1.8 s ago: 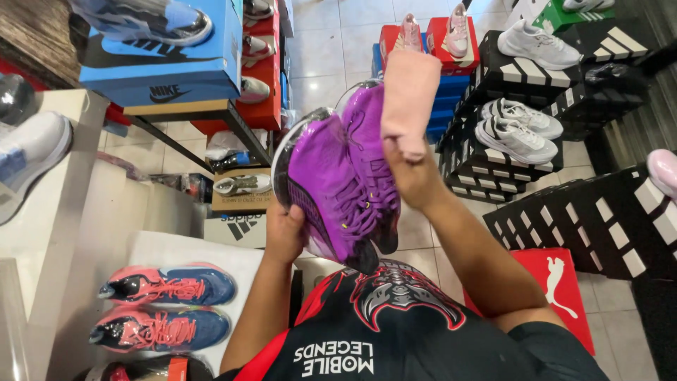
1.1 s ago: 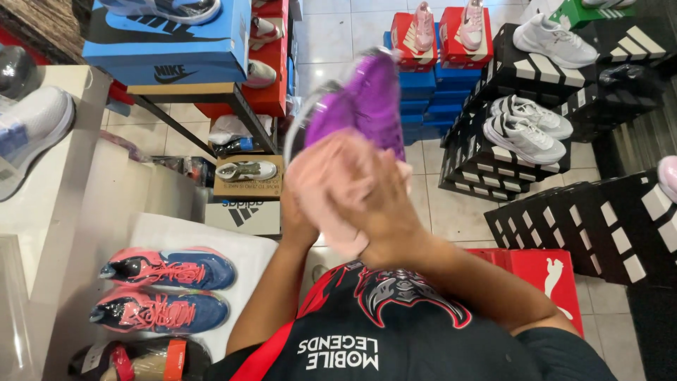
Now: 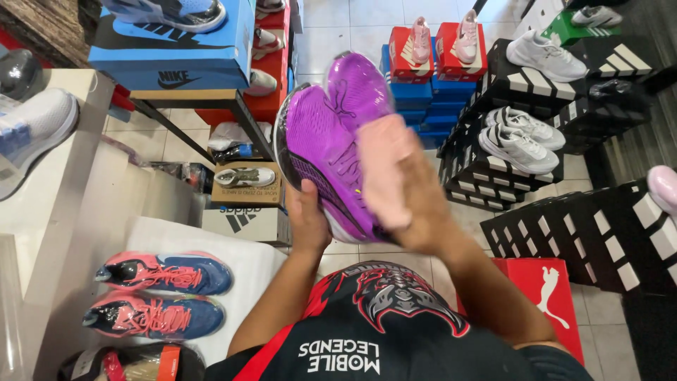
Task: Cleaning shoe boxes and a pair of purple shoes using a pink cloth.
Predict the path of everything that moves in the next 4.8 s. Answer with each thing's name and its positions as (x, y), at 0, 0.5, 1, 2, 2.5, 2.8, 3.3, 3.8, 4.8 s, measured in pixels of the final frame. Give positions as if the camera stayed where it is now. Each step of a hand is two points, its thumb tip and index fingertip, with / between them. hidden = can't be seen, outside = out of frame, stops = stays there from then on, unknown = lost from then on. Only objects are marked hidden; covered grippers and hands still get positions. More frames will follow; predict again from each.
pair of purple shoes: (333, 148) (374, 162) (375, 175) (346, 145) (362, 119) (351, 141) (381, 162) (386, 164) (395, 188)
pink cloth: (385, 169) (450, 115) (427, 113) (399, 209) (366, 188) (421, 221) (455, 163) (455, 166) (423, 201)
left hand: (306, 182)/(304, 157) (342, 201)/(337, 172) (343, 206)/(340, 179) (321, 178)/(313, 155) (333, 176)/(332, 157) (295, 160)/(315, 148) (332, 171)/(338, 147) (348, 171)/(353, 147) (381, 162)/(397, 151)
right hand: (377, 212)/(392, 157) (425, 153)/(410, 146) (401, 155)/(436, 105) (383, 243)/(388, 207) (371, 226)/(356, 202) (417, 229)/(417, 219) (449, 180)/(426, 183) (432, 191)/(426, 170) (408, 179)/(430, 175)

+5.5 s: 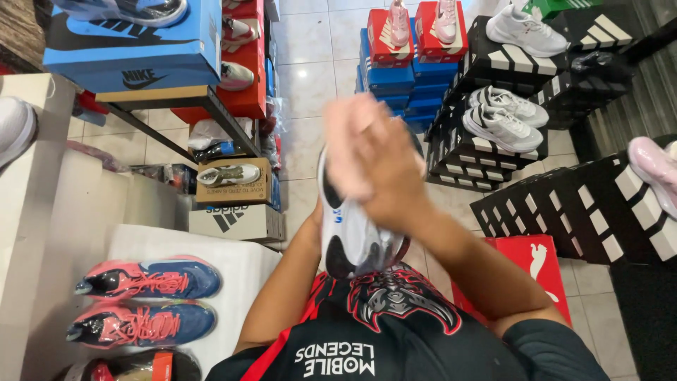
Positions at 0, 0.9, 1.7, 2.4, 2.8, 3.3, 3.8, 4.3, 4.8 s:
pair of purple shoes: (358, 217) hidden hidden hidden hidden hidden hidden (451, 198) (583, 306)
pink cloth: (351, 143) (317, 198) (362, 147) (331, 242) (373, 159) (385, 162) (411, 191) (501, 233) (655, 369)
right hand: (348, 182)/(343, 136) (317, 228)/(307, 192) (356, 191)/(343, 159) (351, 263)/(311, 248) (381, 180)/(372, 181) (381, 192)/(373, 161) (399, 213)/(424, 174) (456, 265)/(499, 231) (629, 358)/(608, 339)

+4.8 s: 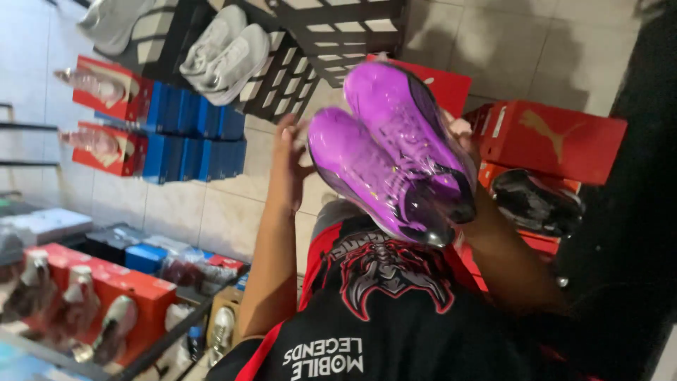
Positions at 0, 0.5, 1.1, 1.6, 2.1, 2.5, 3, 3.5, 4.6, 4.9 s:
pair of purple shoes: (391, 148) (458, 113) (539, 151) (573, 155) (560, 155) stops
pink cloth: (460, 132) (537, 142) (594, 199) (650, 171) (604, 154) (450, 106) (441, 82) (400, 61) (441, 66) (418, 54)
red Puma shoe box: (439, 90) (439, 90) (439, 90) (439, 90) (439, 90) (408, 119) (415, 125) (432, 124) (426, 116) (425, 112)
left hand: (291, 135)/(298, 119) (417, 58)/(419, 67) (508, 120)/(502, 122) (525, 167)/(519, 160) (471, 142)/(473, 139) (364, 96)/(353, 97) (372, 108)/(365, 122) (386, 113)/(374, 111) (388, 100)/(382, 100) (389, 95)/(384, 98)
right hand: (435, 161)/(423, 151) (522, 140)/(504, 135) (590, 194)/(573, 199) (644, 169)/(626, 163) (599, 139)/(605, 148) (437, 115)/(451, 95) (427, 84)/(435, 73) (399, 58)/(401, 74) (437, 60)/(443, 77) (419, 51)/(416, 66)

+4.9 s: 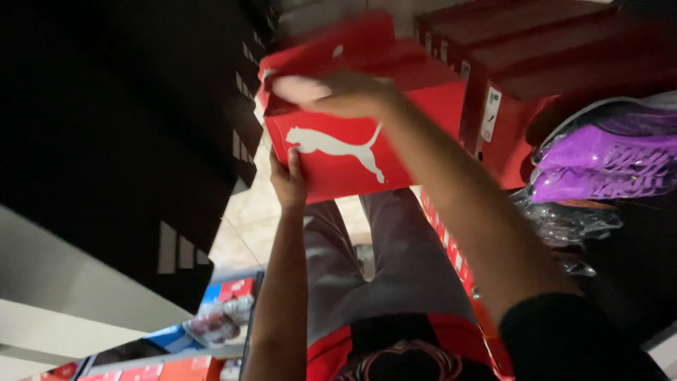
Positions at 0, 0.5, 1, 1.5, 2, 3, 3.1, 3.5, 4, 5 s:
pink cloth: (301, 89) (270, 92) (401, 67) (378, 158) (342, 163) (303, 162) (312, 178) (394, 106) (448, 104) (408, 151)
red Puma shoe box: (360, 143) (365, 140) (360, 143) (371, 138) (374, 142) (378, 139) (378, 138) (368, 138) (353, 145) (340, 141)
left hand: (291, 149)/(286, 141) (291, 150)/(284, 141) (289, 152)/(284, 137) (282, 147)/(280, 132) (263, 161)/(277, 136) (264, 145)/(282, 141) (262, 144)/(280, 141) (274, 138)/(282, 131) (273, 140)/(273, 132) (249, 146)/(259, 145)
right hand: (302, 99)/(310, 97) (259, 87)/(282, 92) (399, 67)/(407, 71) (348, 157)/(348, 152) (328, 172)/(327, 155) (282, 180)/(273, 165) (291, 195)/(282, 183) (358, 126)/(371, 103) (406, 117)/(427, 97) (391, 159)/(390, 155)

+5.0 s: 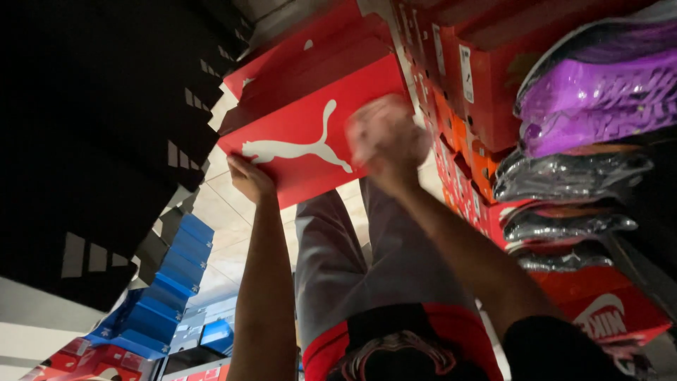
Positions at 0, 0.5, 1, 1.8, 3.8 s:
pink cloth: (386, 129) (403, 43) (390, 18) (297, 216) (322, 230)
red Puma shoe box: (317, 132) (319, 134) (320, 131) (327, 135) (329, 141)
left hand: (229, 154)/(244, 151) (236, 147)/(245, 151) (236, 145)/(247, 154) (251, 146)/(221, 141) (263, 185)/(230, 168)
right hand: (369, 141)/(370, 137) (401, 76)/(387, 74) (395, 93)/(389, 76) (339, 166)/(331, 150) (326, 215)/(325, 219)

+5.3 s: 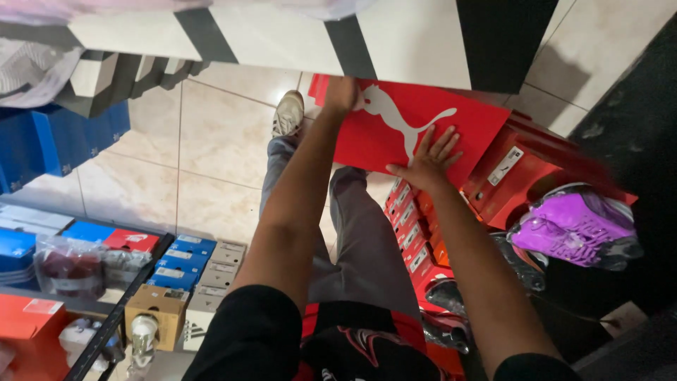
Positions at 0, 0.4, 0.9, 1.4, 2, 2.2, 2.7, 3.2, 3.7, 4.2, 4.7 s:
pink cloth: hidden (325, 113) (323, 144) (320, 113) (331, 139) (343, 155) (427, 149) (500, 54) (469, 22) (482, 27) (527, 54)
red Puma shoe box: (413, 127) (414, 132) (411, 142) (421, 129) (417, 124) (438, 130) (504, 136) (485, 109) (483, 97) (491, 91) (496, 86)
left hand: (355, 76)/(361, 83) (337, 100)/(333, 103) (323, 121)/(324, 132) (322, 132)/(324, 107) (348, 131)/(333, 127) (357, 135)/(344, 139) (435, 116)/(414, 85) (520, 72)/(467, 24) (482, 57)/(481, 28) (482, 57)/(478, 51) (511, 96)/(531, 68)
right hand: (387, 170)/(434, 128) (383, 169)/(432, 126) (381, 168)/(430, 128) (386, 169)/(431, 125) (464, 135)/(483, 132) (481, 150)/(502, 142) (606, 169)/(570, 166) (636, 131)/(620, 114) (634, 89)/(603, 79) (638, 77)/(606, 57) (637, 84)/(603, 54)

